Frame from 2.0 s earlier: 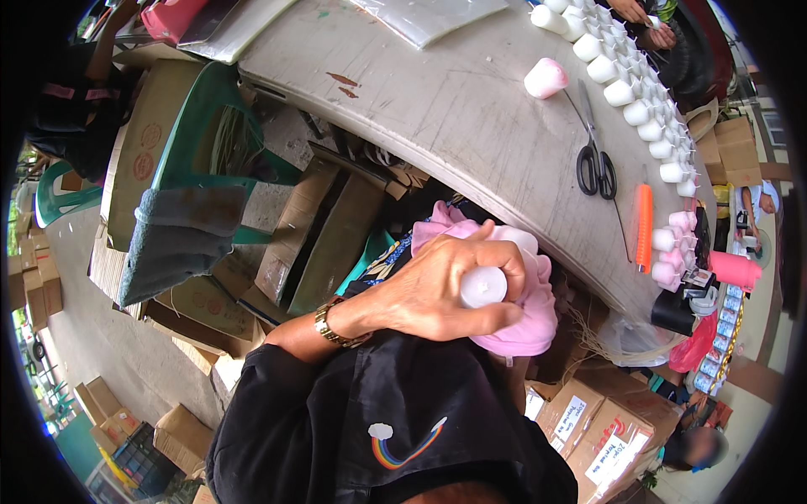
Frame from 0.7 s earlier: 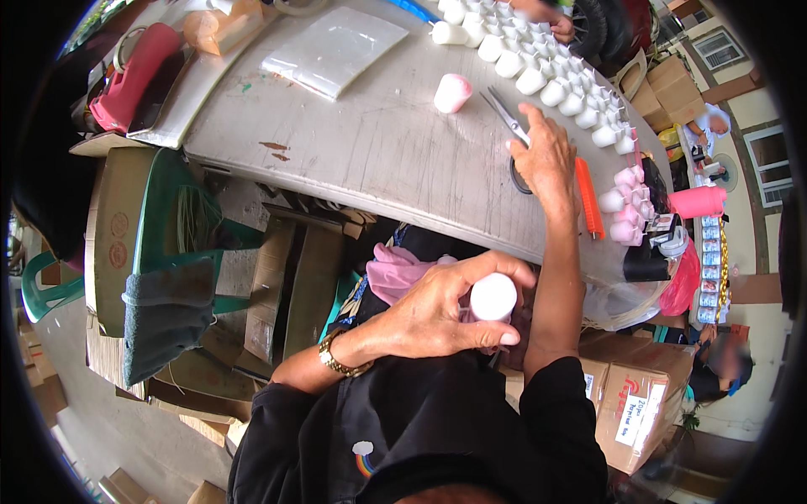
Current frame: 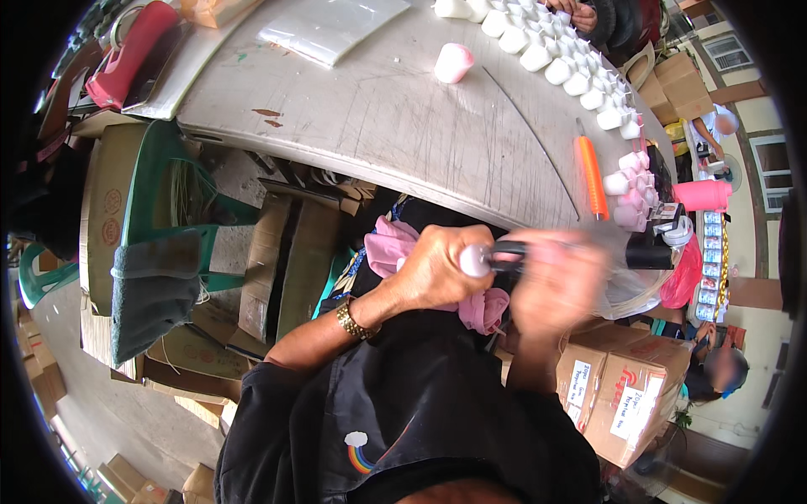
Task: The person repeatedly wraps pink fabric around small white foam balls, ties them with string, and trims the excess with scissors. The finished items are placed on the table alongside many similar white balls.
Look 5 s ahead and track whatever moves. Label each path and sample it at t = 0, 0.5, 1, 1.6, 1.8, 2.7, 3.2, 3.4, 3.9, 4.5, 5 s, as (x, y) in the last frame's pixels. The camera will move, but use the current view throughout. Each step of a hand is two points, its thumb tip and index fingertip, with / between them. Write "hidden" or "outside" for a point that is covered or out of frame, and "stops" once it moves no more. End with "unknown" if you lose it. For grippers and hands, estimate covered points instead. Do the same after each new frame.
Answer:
black-handled scissors: (555, 255) (598, 297) (545, 217) (443, 299) (448, 315) (469, 306) (472, 294) (469, 286) (461, 282) (458, 279) (535, 170)
small pink-white candle: (474, 261) (455, 258) (457, 259) (403, 245) (385, 253) (439, 257) (421, 245) (421, 249) (421, 250) (423, 252) (421, 276)
left hand: (488, 268)/(475, 259) (480, 269)/(469, 260) (477, 265)/(460, 254) (409, 267)/(416, 227) (391, 272)/(391, 234) (424, 248)/(436, 250) (437, 235)/(476, 221) (436, 231)/(478, 225) (435, 223)/(479, 232) (435, 227)/(478, 231) (439, 261)/(450, 269)
right hand: (552, 240)/(565, 229) (620, 284)/(594, 277) (518, 220)/(517, 223) (449, 351)/(409, 318) (450, 351)/(410, 329) (486, 363)/(442, 305) (473, 345)/(457, 297) (459, 330)/(456, 282) (456, 324)/(446, 276) (444, 319)/(441, 280) (530, 201)/(543, 175)

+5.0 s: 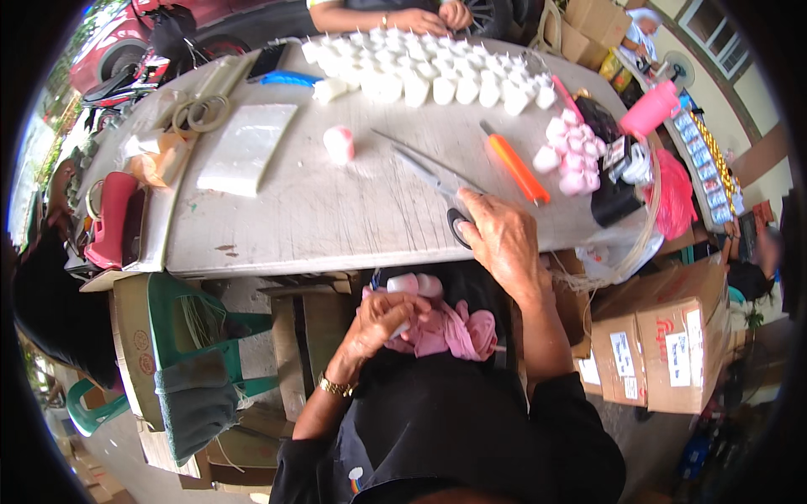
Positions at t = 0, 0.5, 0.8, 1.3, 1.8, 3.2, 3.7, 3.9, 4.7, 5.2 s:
black-handled scissors: (448, 197) (434, 181) stops
small pink-white candle: (398, 328) (398, 306) (408, 307) (529, 146) (539, 139) stops
small pink-white candle: (402, 285) (402, 285) (402, 285) (402, 285) (402, 285) (390, 349) (390, 340) (384, 328) (391, 333) (385, 330)
left hand: (409, 309)/(425, 311) (390, 288)/(415, 282) (395, 295)/(411, 286) (380, 308)/(383, 300) (409, 302)/(404, 265) (397, 313)/(407, 319) (391, 307)/(404, 306) (403, 314)/(412, 313) (414, 325)/(409, 314) (404, 317)/(407, 317)
right hand: (463, 223)/(462, 195) (401, 326)/(390, 293) (405, 325)/(406, 291) (519, 154)/(526, 129) (467, 224)/(467, 216) (436, 287)/(439, 286) (420, 313)/(419, 312) (415, 320)/(414, 318) (418, 310)/(422, 312) (413, 317)/(413, 311)

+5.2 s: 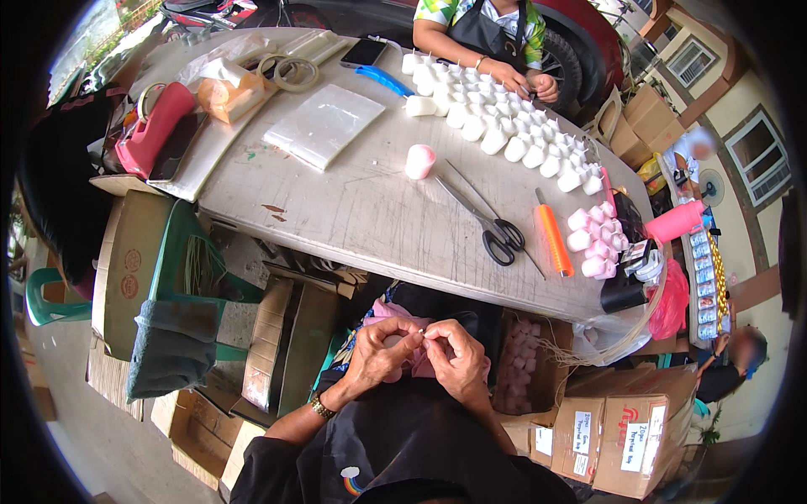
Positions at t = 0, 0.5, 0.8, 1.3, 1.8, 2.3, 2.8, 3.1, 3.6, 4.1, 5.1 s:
left hand: (417, 337)/(418, 337) (415, 335)/(414, 339) (422, 345)/(416, 335) (423, 343)/(417, 333) (412, 329)/(415, 333) (409, 329)/(410, 332) (413, 336)/(409, 326) (414, 335)/(411, 324) (414, 331)/(411, 328) (407, 326)/(404, 324) (415, 339)/(417, 332)
right hand: (425, 339)/(429, 334) (421, 338)/(421, 326) (425, 337)/(426, 333) (426, 332)/(429, 328) (425, 333)/(420, 325) (423, 333)/(419, 324) (423, 331)/(421, 323) (423, 328)/(421, 321) (425, 325)/(422, 321) (422, 327)/(418, 321) (429, 327)/(425, 322)

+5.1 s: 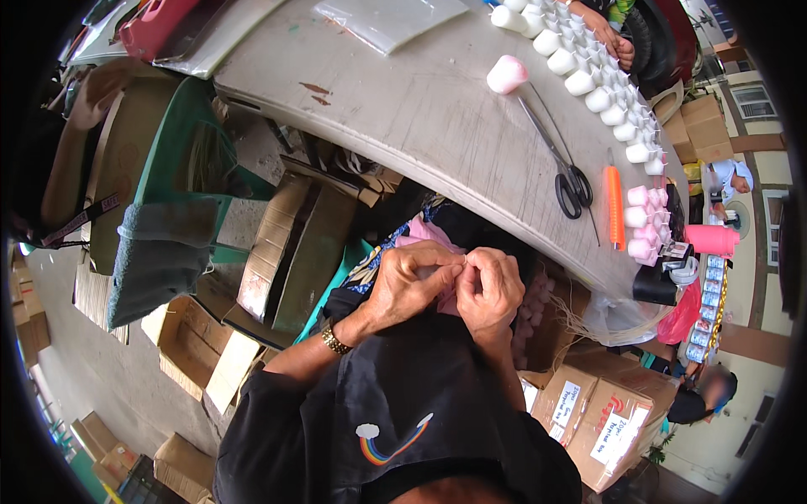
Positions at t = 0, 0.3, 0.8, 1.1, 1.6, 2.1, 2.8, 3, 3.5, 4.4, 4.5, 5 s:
pink cloth: (432, 242) (432, 242) (432, 242) (432, 242) (432, 242) (432, 242) (432, 242) (461, 291) (561, 332) (499, 313) (522, 320) (491, 324)
small pink-white candle: (426, 272) (428, 272) (429, 276) (429, 277) (441, 279) (453, 281) (447, 264) (467, 255) (452, 217) (461, 222) (475, 234) (498, 259)
left hand: (455, 270)/(458, 262) (454, 265)/(461, 259) (460, 271)/(469, 260) (460, 269)/(464, 269) (456, 271)/(455, 272) (446, 320)/(463, 254) (466, 303)/(459, 258) (475, 295)/(484, 240) (477, 259)/(467, 203) (496, 269)/(474, 208) (503, 283)/(485, 221) (470, 275)/(527, 244)
right hand: (472, 259)/(473, 254) (478, 259)/(477, 252) (487, 266)/(490, 258) (484, 270)/(490, 263) (475, 273)/(476, 266) (489, 294)/(498, 289) (471, 291)/(481, 253) (468, 291)/(473, 276) (585, 312)/(572, 308) (481, 294)/(478, 283) (490, 274)/(484, 263) (473, 288)/(459, 285)

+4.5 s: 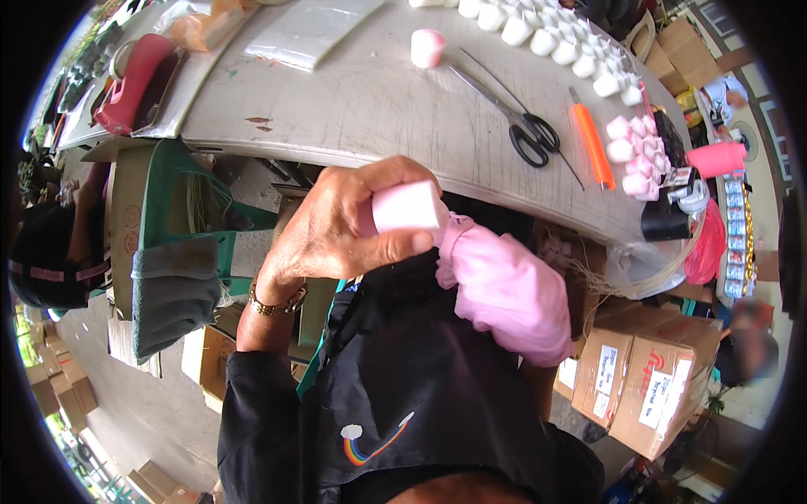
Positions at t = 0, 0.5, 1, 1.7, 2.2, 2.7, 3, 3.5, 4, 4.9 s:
pink cloth: (504, 290) (462, 299) (488, 290) (496, 302) (493, 295) (483, 303) (471, 303) (461, 309) (481, 303) (501, 290)
small pink-white candle: (406, 209) (452, 230) (472, 325) (462, 315) (467, 312) hidden hidden hidden hidden (438, 282)
left hand: (438, 250)/(425, 196) (429, 253)/(477, 207) (405, 298)/(423, 287) (420, 287)/(434, 274) (435, 290)/(420, 284) (449, 306)/(431, 299) (432, 334)/(402, 312) (430, 359)/(379, 344) (439, 317)/(437, 269) (472, 332)/(459, 260)
right hand: (472, 251)/(465, 242) (452, 267)/(437, 267) (446, 293)/(440, 297) (454, 297)/(449, 296) (445, 303)/(447, 299) (425, 308)/(438, 303) (414, 317)/(425, 303) (428, 337)/(433, 334) (431, 309)/(428, 293) (451, 284)/(453, 256)

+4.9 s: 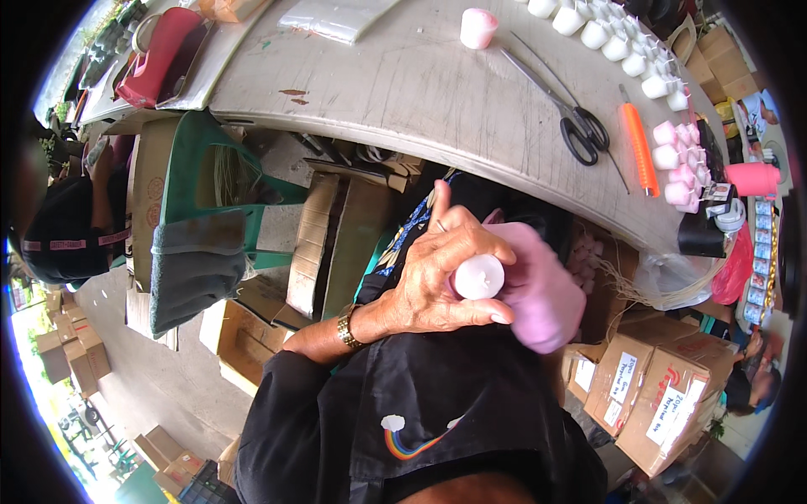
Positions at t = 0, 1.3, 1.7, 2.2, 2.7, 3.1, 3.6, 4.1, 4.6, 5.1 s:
black-handled scissors: (569, 115) (569, 115) (569, 115) (569, 115) (569, 115) (569, 115) (569, 115) (573, 114) (631, 157) (655, 261)
pink cloth: (540, 290) (505, 332) (501, 340) (509, 343) (498, 291) (499, 300) stops
small pink-white candle: (479, 277) (453, 271) (449, 276) (446, 275) (457, 255) (488, 281) (502, 271) (504, 261) (505, 240) (500, 239)
left hand: (508, 333)/(502, 256) (491, 295)/(483, 292) (487, 302)/(472, 300) (487, 302)/(467, 300) (467, 263)/(479, 268) (495, 278)/(491, 293) (523, 296)/(520, 264) (535, 297)/(523, 259) (532, 261)/(513, 246) (521, 250)/(509, 238)
right hand: (488, 279)/(493, 249) (457, 297)/(467, 296) (449, 303)/(465, 300) (464, 322)/(478, 309) (456, 264)/(466, 250) (539, 309)/(539, 307) (567, 130)/(568, 92) (586, 123)/(583, 104) (626, 151)/(615, 147) (671, 244)/(653, 245)

